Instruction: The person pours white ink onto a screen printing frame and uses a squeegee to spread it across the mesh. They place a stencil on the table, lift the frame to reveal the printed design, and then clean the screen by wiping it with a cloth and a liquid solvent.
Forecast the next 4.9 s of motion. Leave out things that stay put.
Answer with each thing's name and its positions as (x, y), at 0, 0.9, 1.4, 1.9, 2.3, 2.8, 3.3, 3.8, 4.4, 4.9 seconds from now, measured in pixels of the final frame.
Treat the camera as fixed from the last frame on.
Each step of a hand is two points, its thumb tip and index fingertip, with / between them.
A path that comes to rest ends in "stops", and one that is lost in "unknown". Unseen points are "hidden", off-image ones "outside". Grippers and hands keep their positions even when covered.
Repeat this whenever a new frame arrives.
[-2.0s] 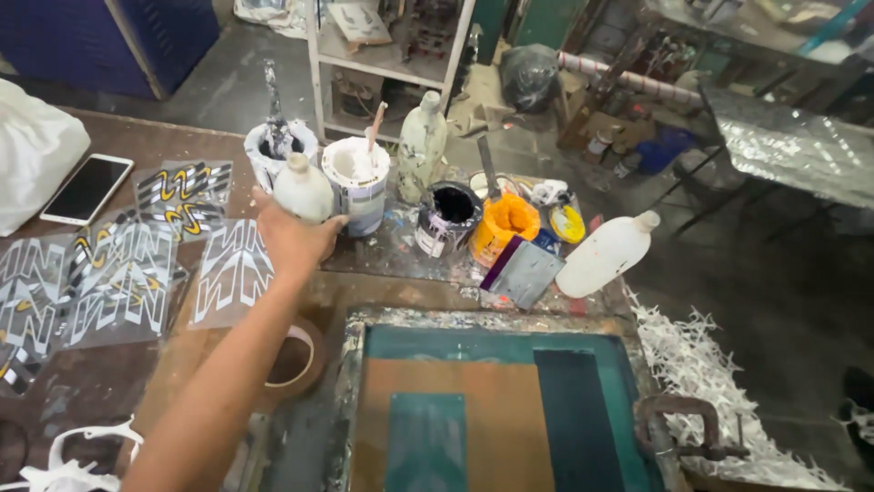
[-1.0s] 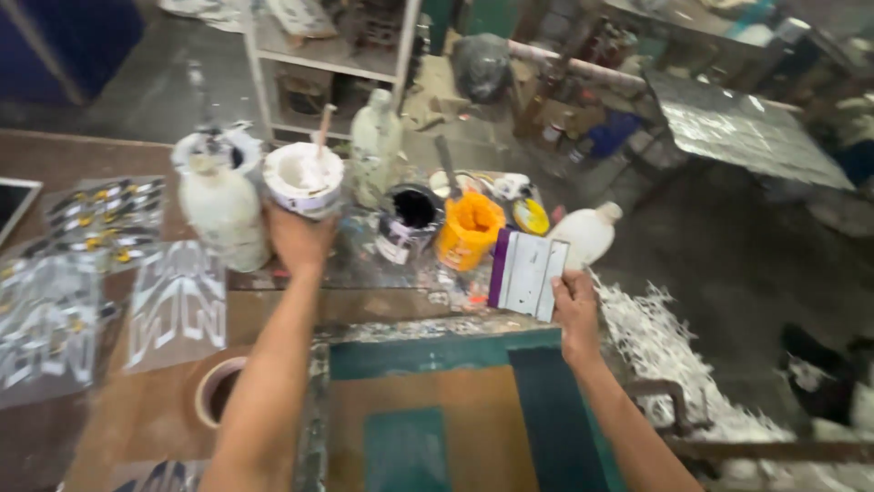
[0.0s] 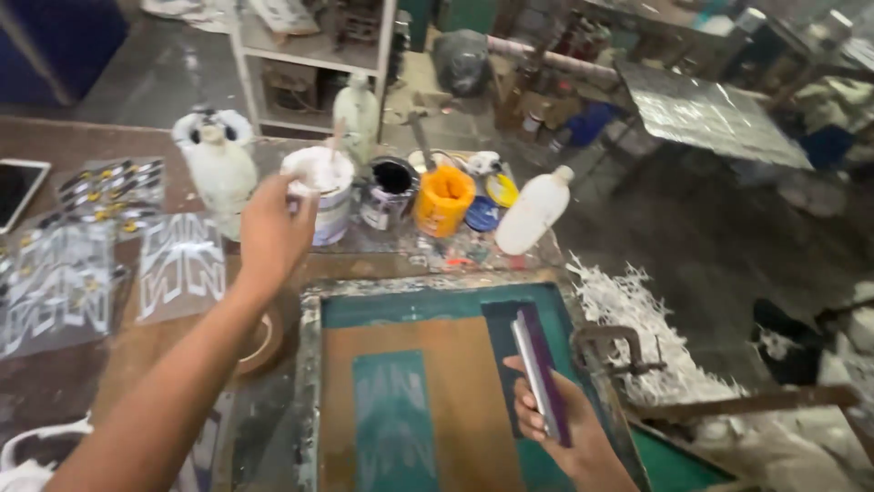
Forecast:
ink stirring stick: (336, 144) (336, 144) (336, 144) (333, 135) (340, 130) (325, 163) (326, 129) (305, 121) (270, 108) (287, 115)
metal squeegee with purple blade: (541, 373) (533, 463) (506, 463) (453, 353) (435, 268) (356, 217) (387, 244) (384, 244) (343, 208) (336, 203)
left hand: (316, 194)/(301, 177) (512, 483)/(488, 384) (477, 441)/(470, 406) (320, 131)/(315, 128) (343, 126)/(335, 120) (321, 125)/(325, 118) (311, 132)/(307, 126) (321, 127)/(316, 128) (235, 48)/(224, 50) (257, 59)/(247, 62)
right hand: (545, 374)/(508, 370) (515, 407)/(489, 405) (508, 407)/(485, 402) (479, 350)/(476, 338) (459, 264)/(453, 252) (368, 227)/(375, 205) (402, 234)/(401, 230) (401, 239)/(399, 234) (354, 209)/(354, 201) (345, 203)/(346, 190)

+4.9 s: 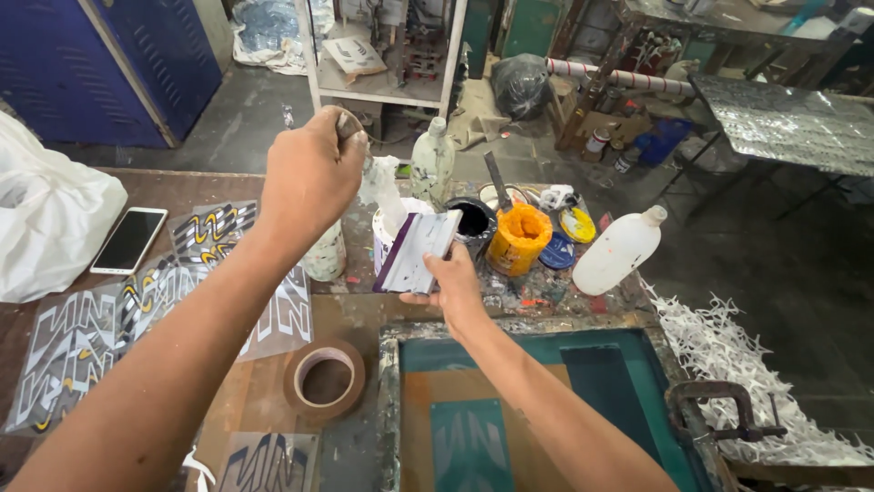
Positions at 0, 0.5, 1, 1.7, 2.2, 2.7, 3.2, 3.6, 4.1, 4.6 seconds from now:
ink stirring stick: (377, 175) (388, 199) (389, 160) (393, 202) (393, 202) hidden hidden hidden hidden hidden
metal squeegee with purple blade: (417, 253) (428, 252) (444, 184) (587, 267) (620, 473) (569, 452) (557, 432) (566, 424) (582, 454) (571, 420)
left hand: (361, 136)/(351, 138) (380, 160)/(370, 156) (378, 149)/(369, 135) (393, 229)/(362, 201) outside outside outside stops
right hand: (427, 255)/(427, 241) (436, 263)/(442, 245) (442, 219)/(461, 194) (612, 305)/(604, 270) (643, 487)/(643, 453) (585, 479)/(586, 443) (572, 464)/(571, 432) (583, 452)/(580, 420) (598, 469)/(595, 440) (584, 447)/(584, 420)

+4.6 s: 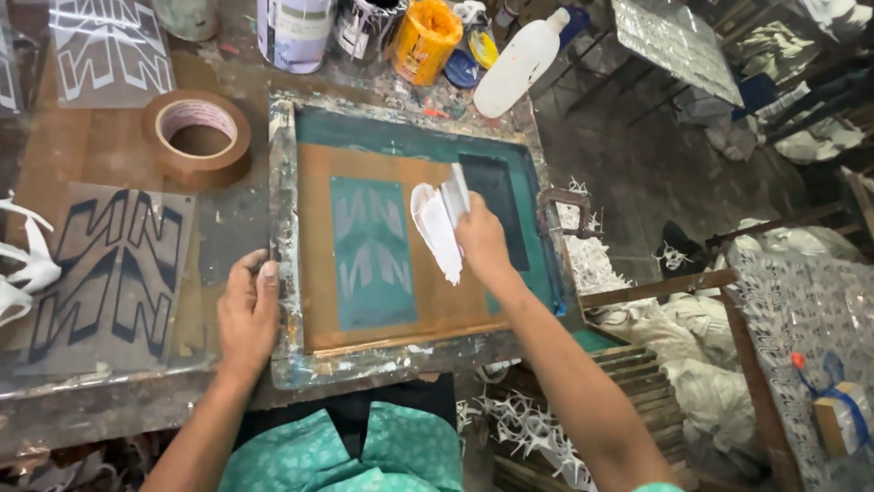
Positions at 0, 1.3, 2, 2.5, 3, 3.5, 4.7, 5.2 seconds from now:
metal squeegee with purple blade: (455, 195) (452, 223) (449, 226) (439, 232) (368, 171) (372, 166) (376, 218) (383, 277)
right hand: (463, 216)/(466, 196) (461, 230)/(464, 211) (459, 236)/(465, 217) (455, 245)/(453, 225) (399, 185)/(380, 165) (399, 180)/(379, 160) (406, 233)/(385, 217) (417, 292)/(392, 273)

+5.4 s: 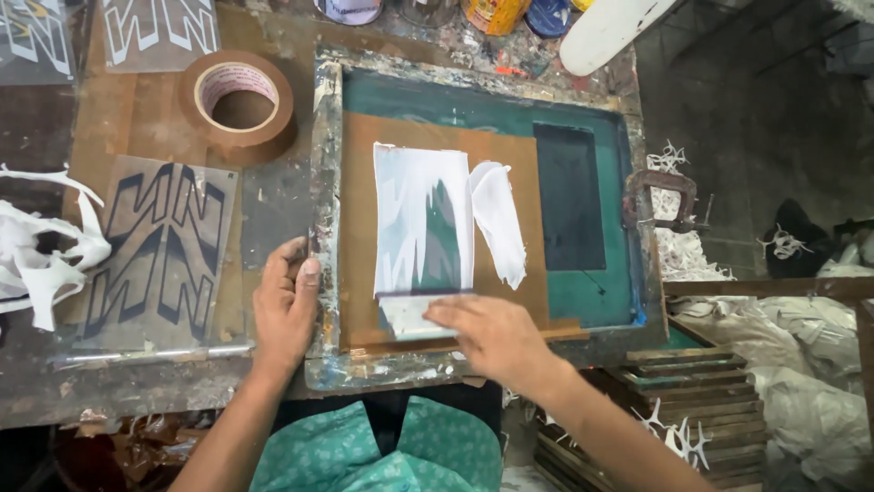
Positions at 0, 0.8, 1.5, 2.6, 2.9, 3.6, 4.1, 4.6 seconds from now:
metal squeegee with purple blade: (423, 314) (489, 178) (472, 178) (418, 210) (418, 268) (420, 209) (406, 149) (407, 249)
right hand: (461, 334)/(430, 312) (509, 201)/(505, 175) (468, 186)/(463, 167) (460, 234)/(435, 207) (467, 293)/(426, 266) (476, 232)/(446, 205) (449, 171)/(419, 150) (455, 271)/(418, 245)

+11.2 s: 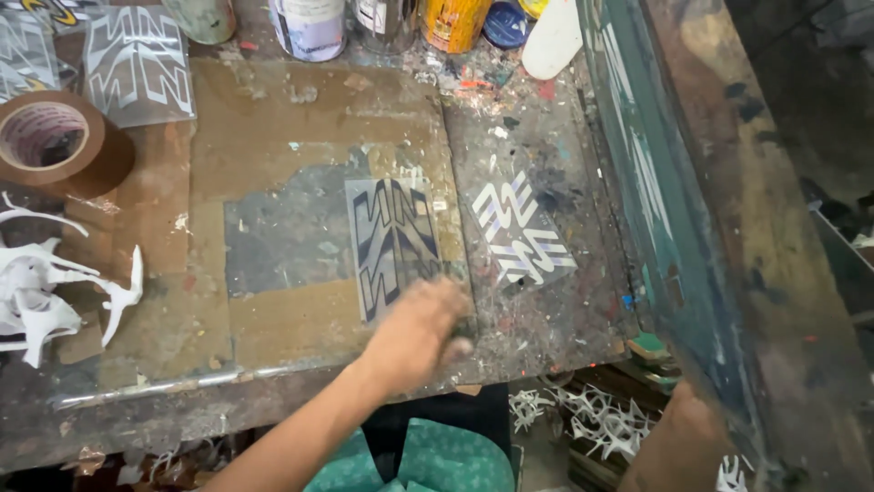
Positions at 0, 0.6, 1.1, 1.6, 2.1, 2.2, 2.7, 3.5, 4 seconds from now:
metal squeegee with purple blade: hidden (667, 232) (427, 341) (371, 290) (358, 197) (358, 200) (366, 245) (380, 316) (383, 364)
screen printing frame: hidden (650, 268) (449, 242) stops
clear sheet with dark logo pattern: (395, 249) (376, 253) hidden hidden hidden hidden hidden hidden hidden
left hand: (455, 323)/(442, 280) (391, 341)/(388, 293) (272, 329)/(262, 306) (287, 301)/(265, 271) (338, 230)/(336, 205) (338, 236)/(335, 209) (346, 285)/(340, 257) (357, 366)/(354, 327) (353, 421)/(357, 377)

